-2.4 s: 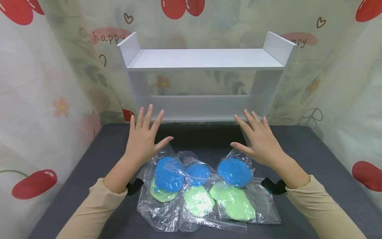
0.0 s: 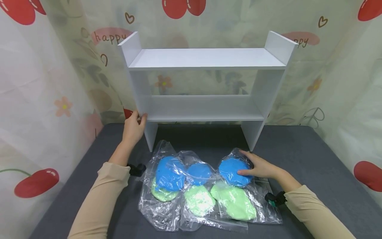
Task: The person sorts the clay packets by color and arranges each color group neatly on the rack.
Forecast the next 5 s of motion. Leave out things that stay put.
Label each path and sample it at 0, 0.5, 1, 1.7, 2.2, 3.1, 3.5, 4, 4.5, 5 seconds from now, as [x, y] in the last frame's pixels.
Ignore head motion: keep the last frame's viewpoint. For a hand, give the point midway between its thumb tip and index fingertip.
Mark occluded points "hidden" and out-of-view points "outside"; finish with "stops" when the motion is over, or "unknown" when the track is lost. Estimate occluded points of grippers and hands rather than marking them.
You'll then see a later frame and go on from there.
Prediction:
large blue clay packet: [236, 172] [236, 173] [237, 174] [237, 173] [236, 172] [237, 160] [240, 155] [241, 148] [240, 142] [236, 138]
right hand: [238, 159] [237, 161] [238, 164] [239, 162] [239, 159] [242, 148] [246, 142] [249, 135] [250, 131] [246, 125]

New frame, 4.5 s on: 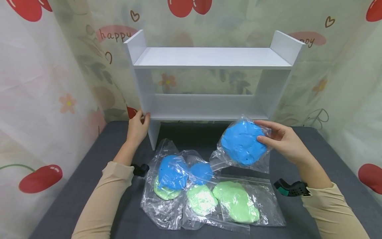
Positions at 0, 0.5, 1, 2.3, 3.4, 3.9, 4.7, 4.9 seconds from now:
large blue clay packet: [244, 142] [240, 137] [233, 129] [213, 99] [203, 59] [196, 46] [177, 45] [174, 46]
right hand: [254, 131] [251, 125] [246, 116] [231, 87] [226, 50] [218, 40] [194, 39] [188, 42]

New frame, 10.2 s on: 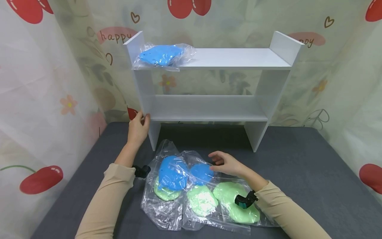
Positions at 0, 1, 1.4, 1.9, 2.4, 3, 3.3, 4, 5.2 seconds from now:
small blue clay packet: [202, 174] [202, 174] [202, 173] [202, 172] [202, 171] [204, 171] [205, 171] [206, 167] [212, 155]
right hand: [209, 160] [206, 168] [206, 166] [206, 165] [207, 164] [209, 163] [210, 162] [212, 158] [220, 148]

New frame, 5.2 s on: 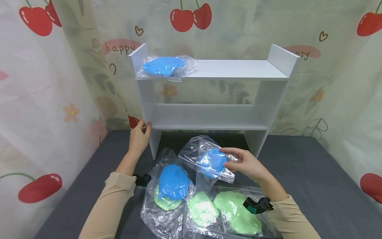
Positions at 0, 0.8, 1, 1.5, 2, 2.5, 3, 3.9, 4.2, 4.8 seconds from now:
small blue clay packet: [213, 163] [213, 157] [214, 154] [215, 146] [218, 138] [221, 125] [222, 107] [228, 78] [228, 71] [224, 66]
right hand: [221, 156] [223, 150] [224, 147] [227, 140] [230, 134] [234, 121] [235, 104] [242, 76] [241, 69] [235, 65]

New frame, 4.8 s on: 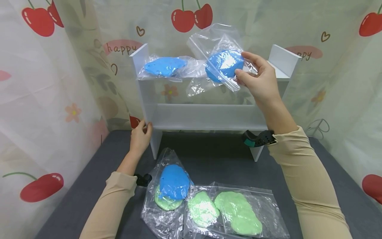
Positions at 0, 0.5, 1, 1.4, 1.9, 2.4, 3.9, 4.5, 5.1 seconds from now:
small blue clay packet: [225, 66] [222, 65] [216, 65] [213, 66] [211, 67] stops
right hand: [236, 65] [232, 64] [226, 63] [223, 63] [219, 64] [217, 67] [214, 100] [202, 138] [195, 157]

